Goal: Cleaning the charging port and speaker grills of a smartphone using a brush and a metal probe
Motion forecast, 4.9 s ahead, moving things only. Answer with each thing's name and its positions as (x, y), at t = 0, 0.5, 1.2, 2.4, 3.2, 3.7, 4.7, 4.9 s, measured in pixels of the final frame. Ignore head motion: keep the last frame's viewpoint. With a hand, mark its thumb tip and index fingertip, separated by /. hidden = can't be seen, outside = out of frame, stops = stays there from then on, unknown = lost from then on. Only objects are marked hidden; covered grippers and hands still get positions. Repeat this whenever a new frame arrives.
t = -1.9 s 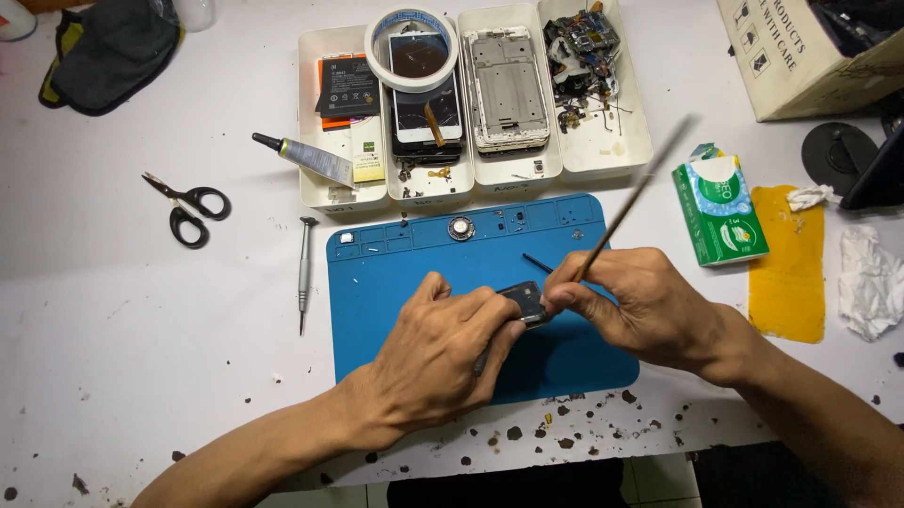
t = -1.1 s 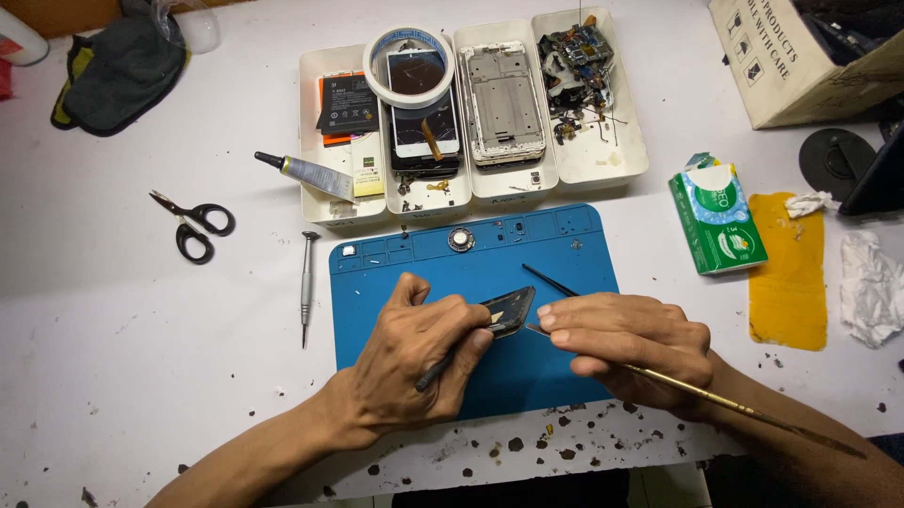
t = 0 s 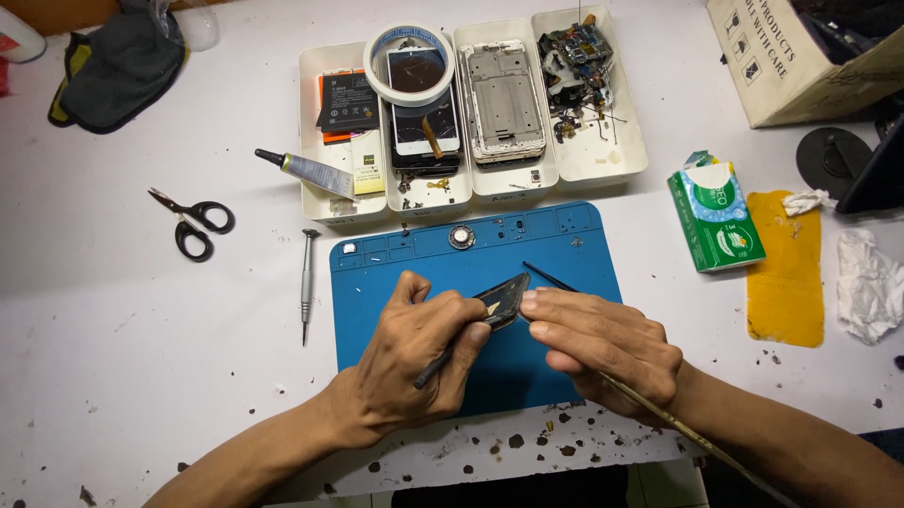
gold metal probe tool: (657, 411) (693, 377) (724, 338) (694, 375) (693, 331) (719, 373) (724, 348) (714, 352)
left hand: (482, 327)/(482, 327) (485, 325)/(484, 326) (493, 330)/(492, 327) (501, 329)/(498, 326) (500, 326)/(499, 324) (485, 327)/(484, 327) (491, 326)/(490, 323) (492, 330)/(491, 325)
right hand: (551, 362)/(532, 327) (560, 349)/(534, 319) (596, 339)/(548, 328) (560, 355)/(530, 323) (555, 339)/(530, 317) (585, 352)/(559, 328) (597, 341)/(560, 321) (607, 343)/(574, 310)

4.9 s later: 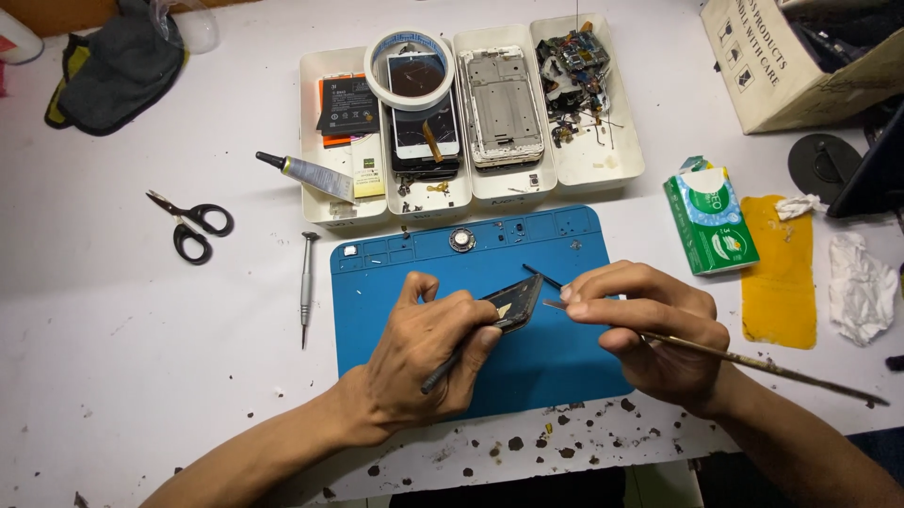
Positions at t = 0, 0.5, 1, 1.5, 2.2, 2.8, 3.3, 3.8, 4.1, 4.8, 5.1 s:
black smartphone: (486, 322) (500, 324) (480, 307) (465, 336) (476, 314) (491, 309) (486, 299) (488, 290) stops
gold metal probe tool: (713, 351) (609, 366) (598, 339) (631, 335) (564, 361) (584, 337) (641, 264) (596, 191) (587, 196) (561, 192) (556, 204)
left hand: (494, 331)/(493, 326) (522, 334)/(518, 321) (505, 317)/(494, 284) (446, 352)/(463, 269) (441, 379)/(445, 293) (470, 316)/(485, 299) (468, 307)/(482, 290) (468, 298)/(478, 282) (469, 303)/(479, 287) (468, 301)/(468, 289) (468, 297)/(468, 288)
right hand: (609, 343)/(575, 311) (533, 341)/(531, 313) (531, 308)/(530, 271) (582, 299)/(542, 308) (520, 331)/(505, 317) (525, 331)/(515, 291) (568, 276)/(572, 251) (571, 215)/(550, 231) (558, 225)/(539, 238) (531, 239)/(512, 226) (521, 264)/(520, 261)

